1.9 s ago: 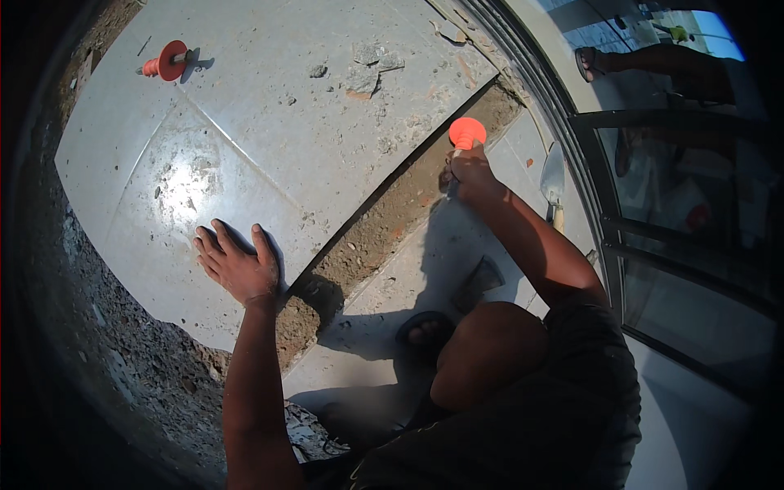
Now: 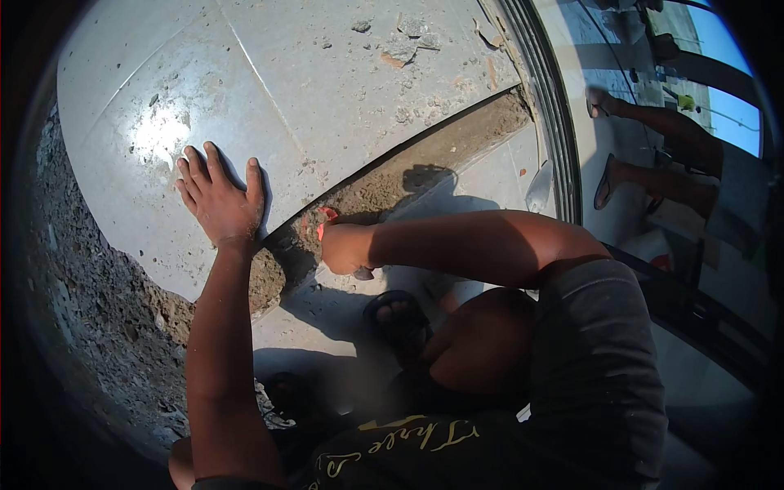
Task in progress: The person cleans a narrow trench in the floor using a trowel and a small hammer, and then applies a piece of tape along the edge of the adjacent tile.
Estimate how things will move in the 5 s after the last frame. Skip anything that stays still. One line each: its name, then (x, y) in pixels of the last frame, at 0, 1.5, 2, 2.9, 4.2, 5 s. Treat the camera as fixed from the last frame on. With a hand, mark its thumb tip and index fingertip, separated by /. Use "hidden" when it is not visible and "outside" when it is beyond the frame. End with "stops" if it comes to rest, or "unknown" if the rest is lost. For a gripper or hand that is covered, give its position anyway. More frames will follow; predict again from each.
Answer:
chisel with orange grip and hand guard: (327, 228) (333, 242) (493, 154) (242, 316) (383, 283) (400, 284)
right hand: (366, 255)/(359, 252) (344, 273)/(338, 269) (406, 196)/(412, 187) (258, 330)/(251, 312) (402, 301)/(403, 276) (371, 210)/(382, 192)

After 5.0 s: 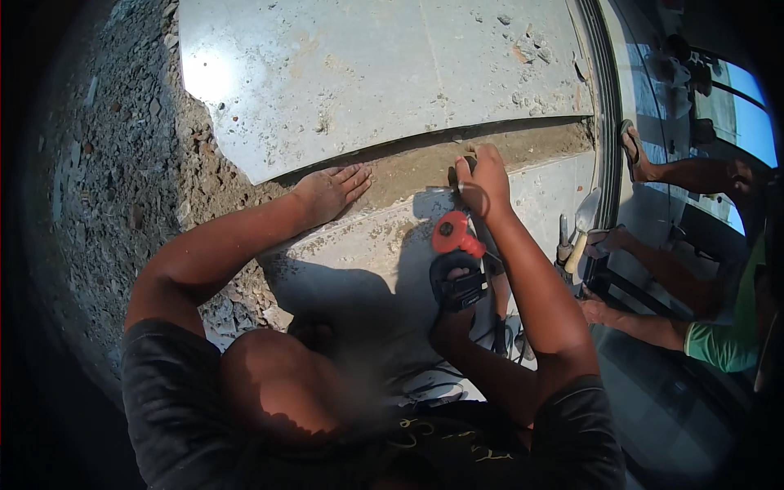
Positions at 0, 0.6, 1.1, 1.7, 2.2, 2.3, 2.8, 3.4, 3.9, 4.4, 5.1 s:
chisel with orange grip and hand guard: (467, 243) (467, 243) (467, 243) (467, 243) (467, 243) (467, 243) (466, 210) (466, 299) (432, 276) (423, 274) (423, 274)
jackhammer power cord: hidden hidden hidden (630, 321) (630, 321) (630, 321) (630, 321) (630, 321) (630, 321) (630, 321) outside
left hand: (346, 199)/(368, 179) (233, 257)/(248, 243) (222, 233)/(233, 218) (289, 214)/(311, 192) (212, 268)/(226, 249) (207, 283)/(220, 262) (197, 306)/(203, 287) (213, 272)/(226, 213) (305, 228)/(333, 174) (326, 105)/(323, 65) (328, 108)/(326, 69)
right hand: (457, 165)/(468, 154) (275, 215)/(317, 198) (249, 295)/(247, 258) (310, 304)/(302, 259) (308, 304)/(297, 258) (314, 304)/(302, 259) (460, 210)/(467, 178) (447, 283)/(445, 253) (441, 255)/(438, 251) (492, 399)/(495, 397) outside

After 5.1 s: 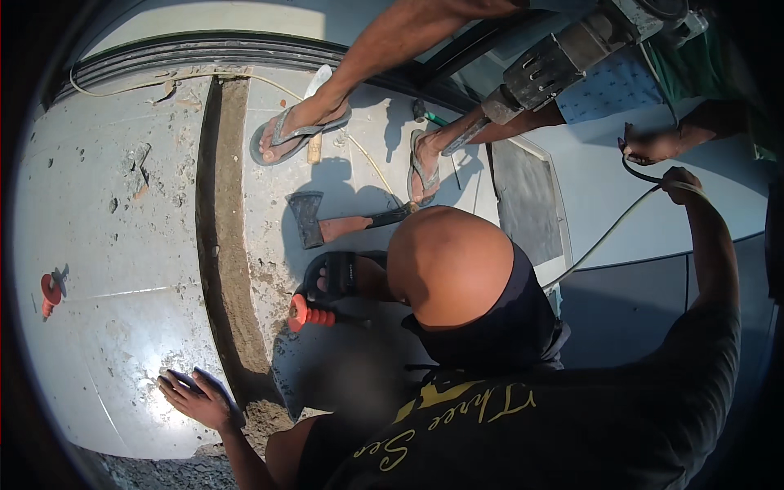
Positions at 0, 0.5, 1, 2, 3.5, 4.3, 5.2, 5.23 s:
chisel with orange grip and hand guard: (321, 317) (321, 317) (321, 317) (321, 317) (321, 317) (187, 370) (168, 368) (170, 369)
jackhammer power cord: (627, 212) (606, 159) (513, 172) hidden hidden hidden hidden hidden
left hand: (196, 372)/(170, 369) (195, 374)/(168, 371) (194, 377)/(168, 377) (106, 262)/(84, 263) (100, 174)/(95, 154) (106, 157)/(100, 141) (117, 275)/(131, 252) (120, 273)/(134, 250)
right hand: (676, 186)/(675, 188) (659, 157)/(661, 160) (339, 297)/(320, 253) (160, 227)/(174, 187) (191, 258)/(225, 245) (163, 394)/(166, 381) (158, 398)/(175, 385) (161, 394)/(180, 383)

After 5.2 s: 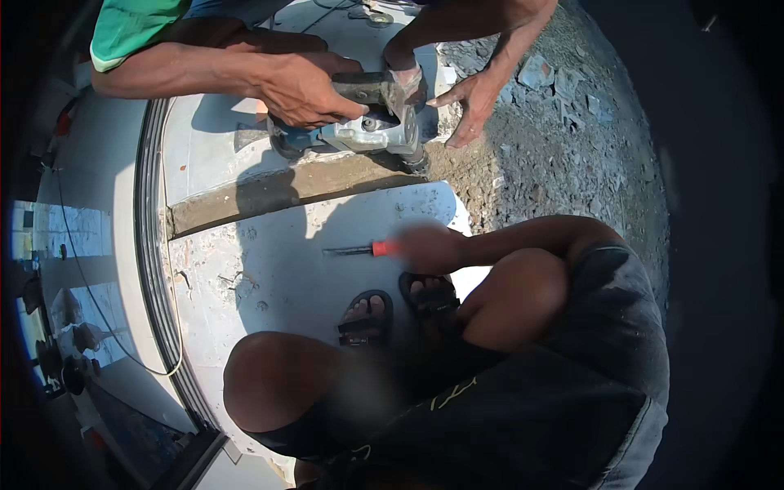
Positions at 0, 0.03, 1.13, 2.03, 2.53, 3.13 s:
left hand: (319, 308)/(302, 297) (316, 305)/(300, 293) (330, 233)/(322, 218) (196, 276)/(190, 276) (176, 238)/(175, 244) (182, 220)/(183, 227)
right hand: (422, 274)/(408, 251) (418, 271)/(405, 245) (436, 243)/(455, 221) (425, 281)/(426, 259) (415, 295)/(416, 272) (431, 303)/(420, 265)

